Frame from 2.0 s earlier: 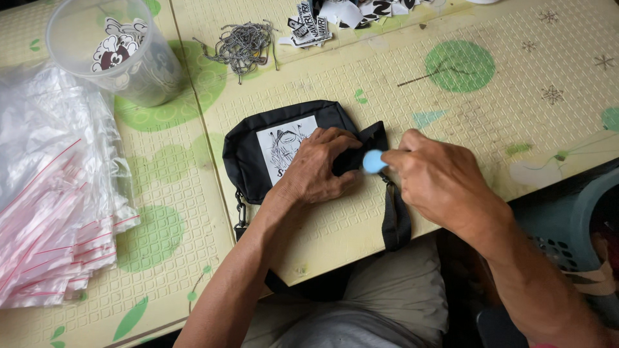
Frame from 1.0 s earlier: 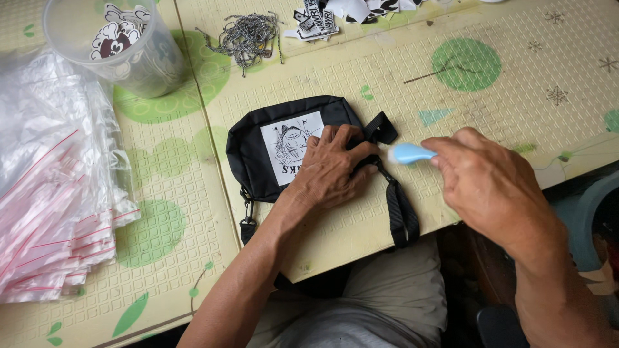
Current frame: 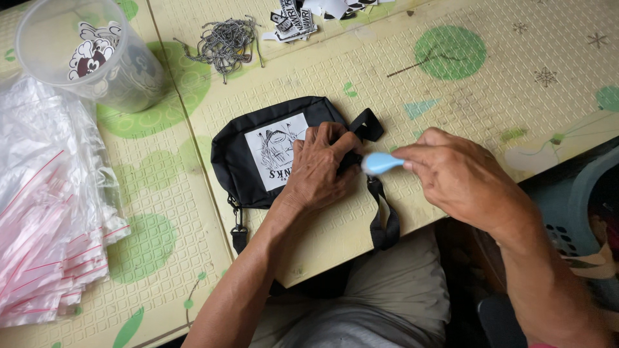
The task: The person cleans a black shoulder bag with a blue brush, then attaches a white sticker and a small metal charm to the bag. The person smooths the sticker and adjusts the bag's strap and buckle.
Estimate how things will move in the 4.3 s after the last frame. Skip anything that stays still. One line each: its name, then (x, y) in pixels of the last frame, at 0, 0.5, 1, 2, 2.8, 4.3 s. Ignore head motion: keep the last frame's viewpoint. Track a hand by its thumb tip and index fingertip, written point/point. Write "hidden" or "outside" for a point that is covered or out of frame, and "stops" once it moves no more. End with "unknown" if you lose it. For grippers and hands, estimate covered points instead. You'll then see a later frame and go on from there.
blue brush: (400, 161) (392, 159) (403, 163) (412, 173) (424, 168) (409, 166)
left hand: (353, 169)/(357, 148) (350, 174)/(346, 148) (347, 175)/(348, 140) (358, 169)/(368, 165) (370, 169)/(373, 162) (365, 174)/(371, 166)
right hand: (406, 172)/(393, 154) (396, 156)/(379, 158) (410, 166)/(391, 158) (422, 183)/(409, 163) (439, 179)/(426, 164) (417, 164)/(401, 160)

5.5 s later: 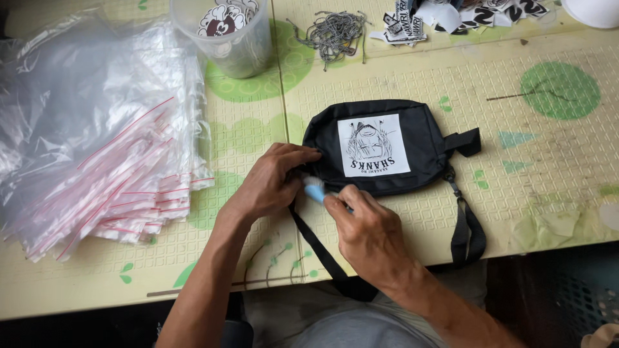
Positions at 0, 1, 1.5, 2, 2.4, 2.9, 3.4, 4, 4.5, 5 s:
black shoulder bag with white printed patch: (374, 147) (375, 151) (388, 148) (387, 143) (383, 137) (376, 131) (379, 135) stops
blue brush: (328, 200) (319, 182) (335, 192) (353, 183) (324, 188) (330, 183) (328, 177) (319, 190) (322, 194) (329, 188)
left hand: (293, 181)/(319, 154) (286, 178)/(307, 154) (301, 186)/(314, 156) (303, 182)/(315, 156) (300, 176)/(311, 151) (302, 197)/(311, 151) (297, 202)/(311, 153) stops
right hand: (343, 203)/(328, 198) (324, 191)/(315, 179) (337, 198)/(325, 187) (356, 191)/(346, 173) (330, 195)/(317, 179) (338, 191)/(325, 174) (336, 184)/(324, 170) (335, 195)/(312, 183) (343, 196)/(308, 188) (343, 195)/(324, 181)

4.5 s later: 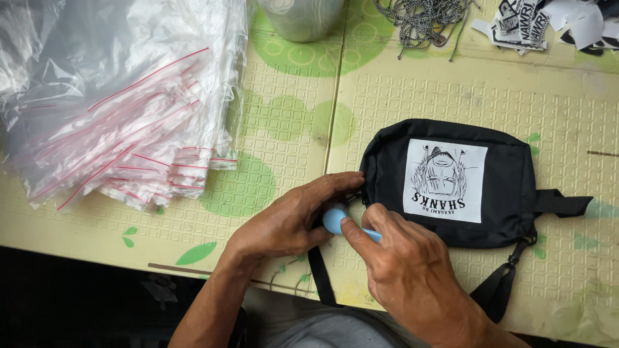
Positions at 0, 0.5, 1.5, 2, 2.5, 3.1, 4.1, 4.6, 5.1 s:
black shoulder bag with white printed patch: (447, 183) (448, 187) (455, 199) (468, 213) (464, 208) (462, 210) (463, 215) (461, 207) (458, 204)
blue brush: (358, 230) (369, 228) (422, 246) (436, 266) (404, 255) (426, 239) (418, 234) (395, 251) (395, 244)
left hand: (320, 232)/(358, 180) (323, 230)/(358, 182) (349, 218)/(344, 214) (384, 227)/(371, 224) (377, 229)/(352, 206) (374, 230)/(354, 209) (379, 233)/(370, 225) (373, 229)/(353, 215) (371, 228)/(350, 210)
right hand: (382, 240)/(345, 220) (383, 240)/(365, 218) (428, 255)/(419, 233) (440, 274)/(429, 256) (405, 265)/(395, 244) (428, 251)/(419, 232) (423, 247)/(413, 229) (404, 264)/(387, 251) (405, 256)/(390, 241)

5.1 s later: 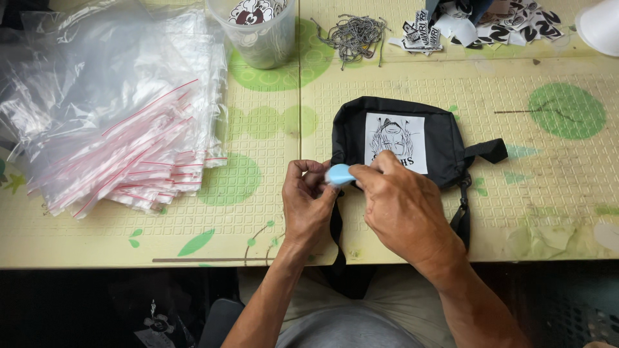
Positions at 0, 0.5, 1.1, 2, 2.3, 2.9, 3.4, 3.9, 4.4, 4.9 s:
blue brush: (355, 177) (362, 168) (357, 181) (384, 190) (357, 178) (348, 194) (361, 192) (382, 176) (356, 136) (484, 136)
left hand: (340, 181)/(321, 170) (331, 174)/(328, 166) (326, 173)/(325, 157) (351, 194)/(333, 154) (353, 196)/(326, 155) (352, 195)/(315, 149) (350, 196)/(325, 153) (349, 189)/(327, 158) (340, 167)/(329, 168) (340, 168)/(328, 161)
right hand: (363, 182)/(351, 178) (368, 178)/(356, 166) (361, 188)/(349, 176) (390, 199)/(383, 181) (366, 184)/(351, 179) (356, 198)/(343, 197) (369, 193)/(363, 201) (387, 185)/(379, 170) (355, 142)/(347, 129) (494, 145)/(484, 133)

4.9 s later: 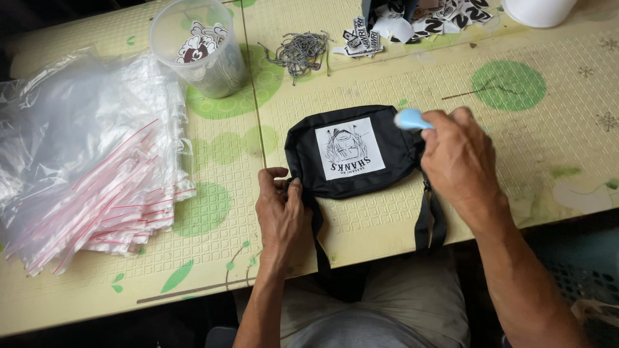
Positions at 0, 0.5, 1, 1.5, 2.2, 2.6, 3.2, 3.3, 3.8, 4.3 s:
blue brush: (428, 125) (424, 191) (478, 159) (466, 156) (469, 167) stops
left hand: (298, 180)/(288, 175) (296, 190)/(288, 165) (335, 183)/(325, 190) (339, 170)/(334, 181) (340, 160)/(337, 160) (344, 160)/(341, 159) (337, 153)/(332, 167) (340, 155)/(335, 166) (332, 152)/(327, 163) (329, 149)/(319, 164)
right hand: (434, 132)/(425, 123) (428, 200)/(425, 180) (476, 166)/(475, 154) (441, 161)/(453, 159) (295, 193)/(311, 185) (295, 187)/(305, 188) (298, 189)/(305, 188) (294, 190)/(305, 188) (293, 197)/(303, 188) (283, 188)/(307, 185)

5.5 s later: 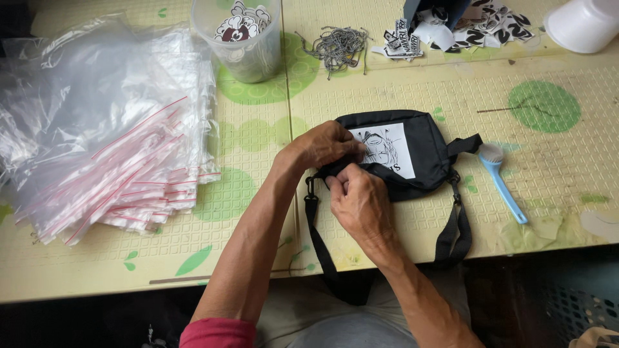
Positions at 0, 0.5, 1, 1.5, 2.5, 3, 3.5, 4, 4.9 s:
black shoulder bag with white printed patch: (382, 155) (387, 155) (385, 154) (373, 147) (371, 142) stops
left hand: (365, 149)/(356, 160) (379, 171)/(362, 167) (393, 175)/(386, 174) (391, 165)/(385, 163) (398, 167)/(383, 152) (391, 169)/(383, 159) (384, 162)/(380, 150) (377, 164)/(377, 146) (383, 160)/(378, 147)
right hand: (329, 179)/(340, 187) (364, 210)/(376, 208) (441, 204)/(460, 190) (412, 172)/(421, 161) (415, 162)/(419, 139) (416, 146)/(436, 128) (396, 169)/(418, 122) (412, 153)/(436, 113) (389, 197)/(398, 199)

